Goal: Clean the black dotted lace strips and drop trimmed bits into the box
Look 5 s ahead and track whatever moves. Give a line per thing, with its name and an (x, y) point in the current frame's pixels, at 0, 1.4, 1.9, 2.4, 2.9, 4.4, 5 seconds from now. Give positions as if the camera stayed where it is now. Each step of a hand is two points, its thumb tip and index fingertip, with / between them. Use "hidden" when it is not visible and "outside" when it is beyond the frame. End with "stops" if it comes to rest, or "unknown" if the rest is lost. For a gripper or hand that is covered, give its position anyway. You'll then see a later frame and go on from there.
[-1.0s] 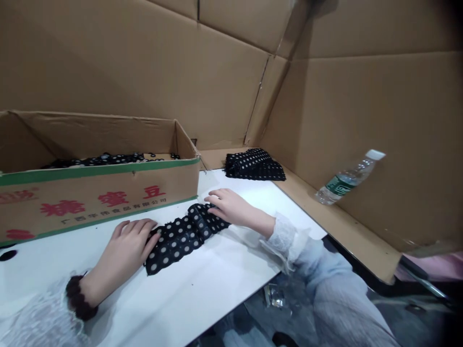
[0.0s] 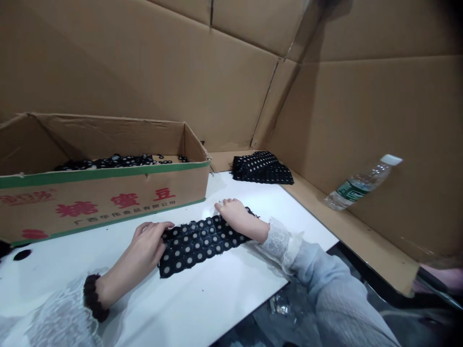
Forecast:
black dotted lace strip: (204, 240) (203, 246) (205, 250) (218, 224) (206, 247) (212, 249) (206, 249)
left hand: (160, 240)/(173, 228) (163, 240)/(173, 236) (161, 235)/(161, 238) (161, 236)/(159, 241) (156, 235)/(158, 238) (158, 243)/(158, 246) (156, 241)/(156, 244)
right hand: (222, 209)/(219, 210) (177, 222)/(187, 218) (179, 226)/(184, 235) (177, 231)/(178, 240) (184, 223)/(193, 233) (178, 235)/(184, 245) (176, 225)/(181, 225)

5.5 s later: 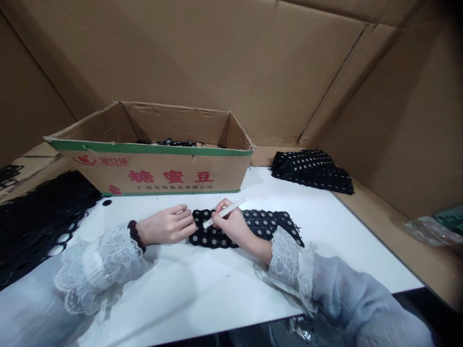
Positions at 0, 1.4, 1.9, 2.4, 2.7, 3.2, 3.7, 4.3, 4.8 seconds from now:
black dotted lace strip: (252, 224) (251, 227) (250, 226) (249, 226) (249, 225) (249, 226) (248, 228) (234, 236) (233, 237)
white pen-shaped trimming tool: (224, 213) (223, 219) (221, 219) (219, 217) (220, 215) (220, 215) (215, 221) (224, 208) (227, 211)
left hand: (192, 225)/(189, 229) (189, 234)/(191, 235) (192, 238)/(182, 242) (193, 231)/(182, 237) (189, 233)/(185, 234) (189, 232)/(186, 234) (190, 226)/(181, 233) (194, 211)/(198, 205) (194, 214)/(203, 210)
right hand: (213, 214)/(218, 213) (212, 220)/(218, 220) (210, 221)/(216, 220) (208, 220)/(215, 218) (209, 218)/(216, 215) (210, 218)/(216, 215) (203, 225)/(209, 224) (214, 208)/(222, 215) (216, 209)/(215, 218)

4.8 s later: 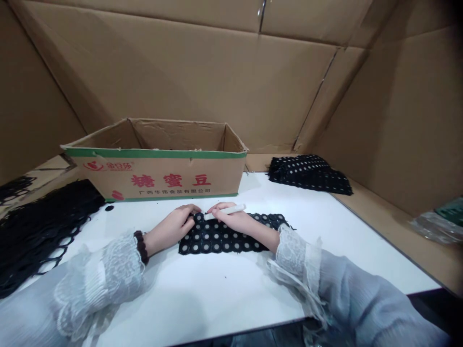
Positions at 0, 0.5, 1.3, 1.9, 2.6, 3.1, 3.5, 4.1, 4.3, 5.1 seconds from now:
black dotted lace strip: (231, 238) (230, 241) (230, 237) (247, 220) (245, 222) (245, 221) (246, 224) (249, 226) (243, 220) (236, 224)
white pen-shaped trimming tool: (225, 212) (221, 215) (226, 211) (219, 219) (220, 217) (218, 219) (221, 220) (225, 220) (224, 227) (215, 236)
left hand: (192, 216)/(202, 213) (199, 218)/(195, 224) (200, 221)/(198, 218) (199, 220)/(197, 206) (194, 227)/(198, 201) (194, 224)/(194, 202) (193, 223)/(192, 202) (193, 222)/(192, 202) (193, 231)/(193, 201) (190, 236)/(193, 215)
right hand: (213, 210)/(213, 219) (209, 214)/(218, 222) (214, 214)/(222, 225) (208, 215)/(213, 224) (207, 216)/(212, 224) (204, 220)/(210, 227) (204, 220)/(210, 227) (208, 218)/(213, 215) (206, 223)/(212, 220) (202, 235)/(207, 233)

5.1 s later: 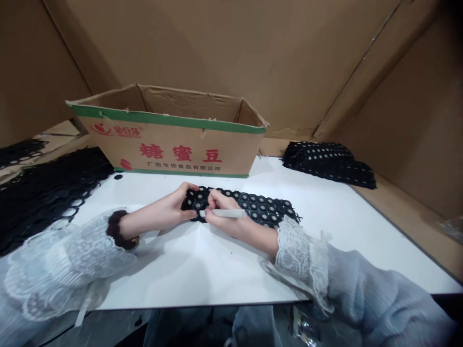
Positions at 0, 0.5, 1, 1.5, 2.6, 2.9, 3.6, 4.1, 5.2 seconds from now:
black dotted lace strip: (246, 204) (235, 214) (235, 217) (232, 215) (233, 216) (255, 200) (233, 215) (230, 216) (229, 218)
white pen-shaped trimming tool: (223, 213) (239, 191) (235, 194) (237, 195) (238, 197) (231, 204) (236, 195) (232, 200) (235, 200)
left hand: (198, 211)/(201, 191) (187, 187)/(186, 175) (210, 189)/(210, 191) (212, 192)/(209, 195) (210, 195)/(212, 182) (210, 198)/(214, 185) (208, 194)/(207, 178) (209, 193)/(207, 180) (206, 196)/(213, 180)
right hand: (209, 211)/(215, 209) (223, 187)/(234, 190) (219, 188)/(228, 198) (218, 188)/(224, 199) (219, 193)/(229, 204) (215, 195)/(218, 200) (218, 192)/(225, 204) (216, 195)/(221, 202) (217, 199)/(224, 210)

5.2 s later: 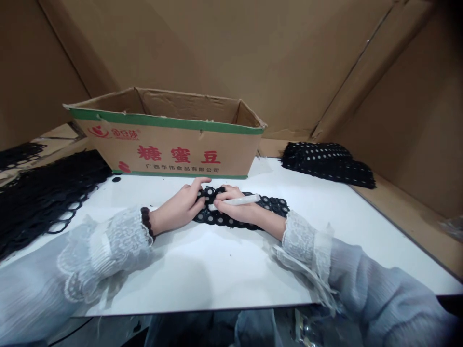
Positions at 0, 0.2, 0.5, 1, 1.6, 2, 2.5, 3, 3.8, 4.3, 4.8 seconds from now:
black dotted lace strip: (229, 220) (230, 220) (232, 218) (252, 200) (232, 212) (231, 213) (232, 214) (231, 213) (225, 216) stops
white pen-shaped trimming tool: (234, 201) (235, 201) (236, 197) (228, 201) (235, 193) (236, 187) (233, 190) (232, 191) (231, 195) (239, 193) (236, 198)
left hand: (205, 197)/(212, 181) (207, 204)/(213, 183) (206, 202)/(211, 183) (208, 202)/(208, 184) (196, 208)/(202, 168) (198, 206)/(208, 198) (200, 205)/(199, 203) (200, 204)/(196, 205) (199, 200)/(196, 203) (201, 213)/(209, 213) (207, 214)/(204, 217)
right hand: (216, 201)/(223, 212) (217, 200)/(226, 211) (219, 195)/(226, 208) (213, 195)/(218, 206) (217, 191)/(221, 191) (221, 184)/(226, 188) (217, 191)/(225, 192) (220, 191)/(227, 193) (215, 198)/(223, 200) (223, 193)/(230, 198) (223, 200)/(229, 203)

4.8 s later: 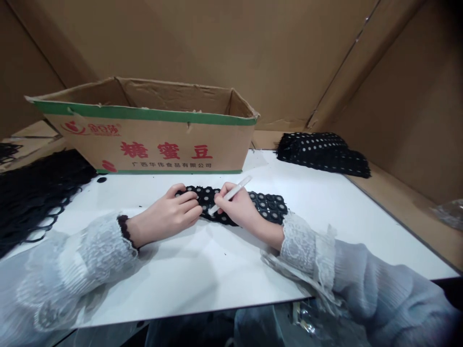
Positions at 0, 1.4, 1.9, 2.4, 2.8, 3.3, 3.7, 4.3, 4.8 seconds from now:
white pen-shaped trimming tool: (230, 195) (229, 190) (227, 192) (230, 192) (232, 182) (231, 186) (228, 191) stops
left hand: (199, 213)/(197, 217) (195, 209)/(195, 214) (194, 212)/(197, 212) (192, 209)/(193, 205) (191, 206)/(196, 208) (192, 205)/(195, 206) (189, 203)/(191, 210) (194, 203)/(198, 201) (193, 201)/(197, 194)
right hand: (217, 197)/(223, 200) (214, 192)/(220, 196) (213, 194)/(218, 198) (214, 190)/(222, 195) (217, 183)/(224, 184) (217, 189)/(223, 186) (214, 195)/(220, 192) (213, 188)/(222, 192) (208, 189)/(210, 203)

